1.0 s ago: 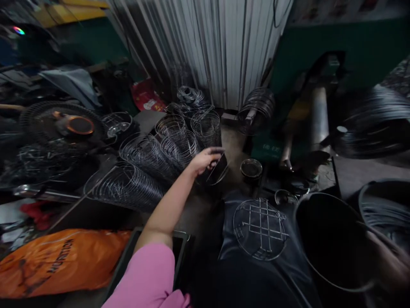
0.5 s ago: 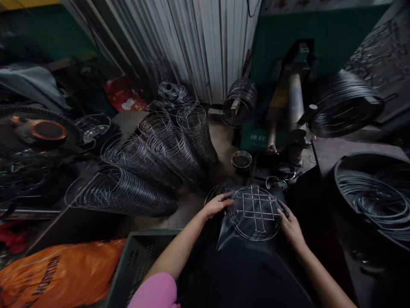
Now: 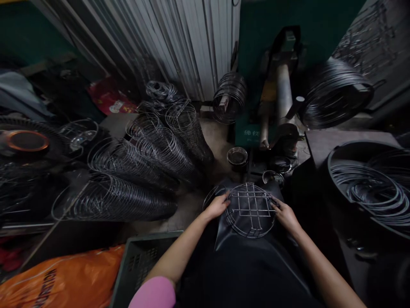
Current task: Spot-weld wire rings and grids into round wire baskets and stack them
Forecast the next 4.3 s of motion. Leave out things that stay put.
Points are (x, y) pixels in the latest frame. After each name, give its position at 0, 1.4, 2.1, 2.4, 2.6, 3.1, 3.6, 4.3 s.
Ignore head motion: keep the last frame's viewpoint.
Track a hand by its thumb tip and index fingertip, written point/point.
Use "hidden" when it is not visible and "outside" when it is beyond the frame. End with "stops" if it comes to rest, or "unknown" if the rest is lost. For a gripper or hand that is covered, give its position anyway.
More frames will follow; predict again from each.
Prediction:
round wire grid basket: (250, 210) (251, 217) (255, 219) (255, 219) (255, 219) (255, 219) (255, 216) (254, 214)
wire ring with crossbars: (218, 201) (217, 209) (239, 180) (262, 201) (263, 201) (260, 195) (255, 210) (255, 212)
plain wire ring: (250, 211) (250, 218) (255, 222) (255, 221) (255, 221) (255, 221) hidden hidden
left hand: (230, 202)/(231, 190) (240, 242)/(227, 198) (220, 175)/(222, 170) (243, 185)/(245, 182) (242, 184)/(247, 182) (237, 195)/(236, 179) (236, 206)/(237, 193) (248, 232)/(233, 196)
right hand: (270, 203)/(266, 196) (273, 216)/(270, 206) (279, 206)/(273, 195) (288, 201)/(283, 191) (288, 200)/(283, 194) (285, 199)/(283, 188) (277, 206)/(272, 197) (275, 207)/(271, 197)

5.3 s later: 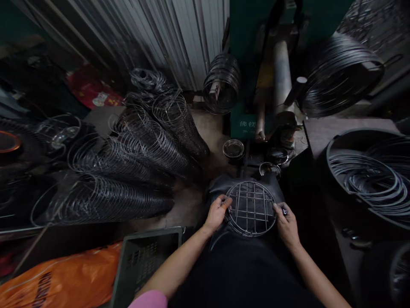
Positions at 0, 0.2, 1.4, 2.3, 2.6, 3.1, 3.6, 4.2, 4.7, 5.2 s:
round wire grid basket: (251, 209) (251, 207) (250, 213) (248, 217) (251, 202) (248, 202) (249, 200) (250, 203) (252, 204) (253, 206)
plain wire ring: hidden hidden hidden hidden hidden hidden hidden (329, 116) (344, 107) (350, 127)
left hand: (232, 198)/(231, 204) (232, 198)/(230, 204) (245, 210)/(249, 176) (255, 200)/(253, 183) (252, 171)/(250, 173) (226, 186)/(226, 188) (229, 192)/(228, 198) (230, 194)/(227, 189) unknown
right hand: (274, 203)/(275, 212) (275, 204)/(276, 212) (300, 198)/(297, 190) unknown

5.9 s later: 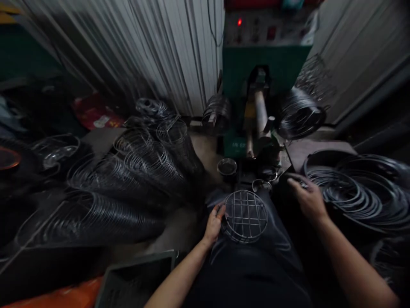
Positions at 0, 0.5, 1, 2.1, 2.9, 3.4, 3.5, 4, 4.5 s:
round wire grid basket: (245, 216) (243, 216) (244, 217) (244, 215) (243, 221) (240, 236) (242, 237) (250, 188) (253, 192)
plain wire ring: (280, 194) (244, 215) (244, 217) hidden hidden hidden hidden hidden hidden
left hand: (224, 207)/(225, 203) (221, 205)/(222, 201) (223, 211)/(225, 201) (226, 208)/(221, 192) (245, 202)/(243, 197) (239, 226)/(238, 201) (240, 229)/(240, 197) (245, 199)/(245, 178) (248, 200)/(248, 181)
right hand: (290, 179)/(287, 175) (263, 208)/(259, 202) (262, 210)/(258, 204) (270, 199)/(269, 195) (287, 200)/(286, 199) unknown

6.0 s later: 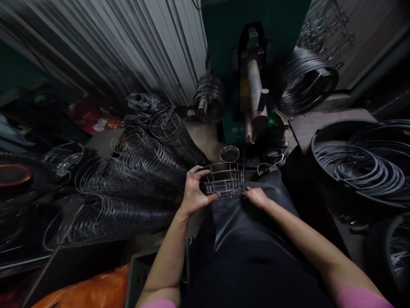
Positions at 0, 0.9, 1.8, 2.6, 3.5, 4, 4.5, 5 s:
round wire grid basket: (222, 181) (252, 182) (252, 167) (249, 161) (248, 149) (248, 149) (248, 157) (249, 165)
left hand: (219, 192)/(209, 172) (247, 192)/(246, 172) (250, 173)/(247, 153) (251, 159)/(245, 143) (249, 147)/(244, 132) (249, 147)/(245, 132) unknown
right hand: (246, 196)/(244, 197) (256, 193)/(252, 187) (258, 170)/(252, 170) (257, 157)/(250, 157) (262, 144)/(257, 144) (275, 163)/(274, 164) (282, 177)/(284, 175) (276, 194)/(275, 192)

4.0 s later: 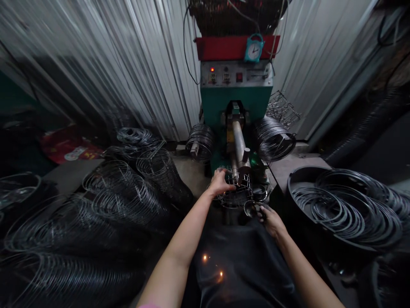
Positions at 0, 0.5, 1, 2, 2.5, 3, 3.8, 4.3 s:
round wire grid basket: (234, 190) (235, 198) (235, 208) (238, 216) (236, 202) (236, 196) (235, 190) (232, 189)
right hand: (259, 205)/(259, 205) (267, 220)/(268, 217) (264, 240)/(263, 237) (244, 223)/(238, 219) (244, 205)/(237, 203) (245, 197)/(236, 193) (259, 217)/(261, 217) (263, 229)/(262, 227)

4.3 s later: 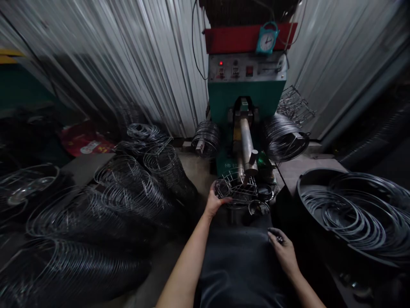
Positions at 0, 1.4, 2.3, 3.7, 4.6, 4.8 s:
round wire grid basket: (236, 190) (244, 208) (239, 198) (235, 204) (244, 221) (243, 220)
left hand: (231, 199)/(216, 180) (239, 215)/(237, 188) (243, 196)/(234, 174) (231, 216)/(218, 190) (240, 232)/(236, 201) (239, 229)/(235, 199)
right hand: (268, 234)/(267, 231) (252, 217)/(240, 212) (249, 197)/(245, 189) (262, 237)/(258, 234) (247, 233)/(241, 226) (245, 232)/(240, 226)

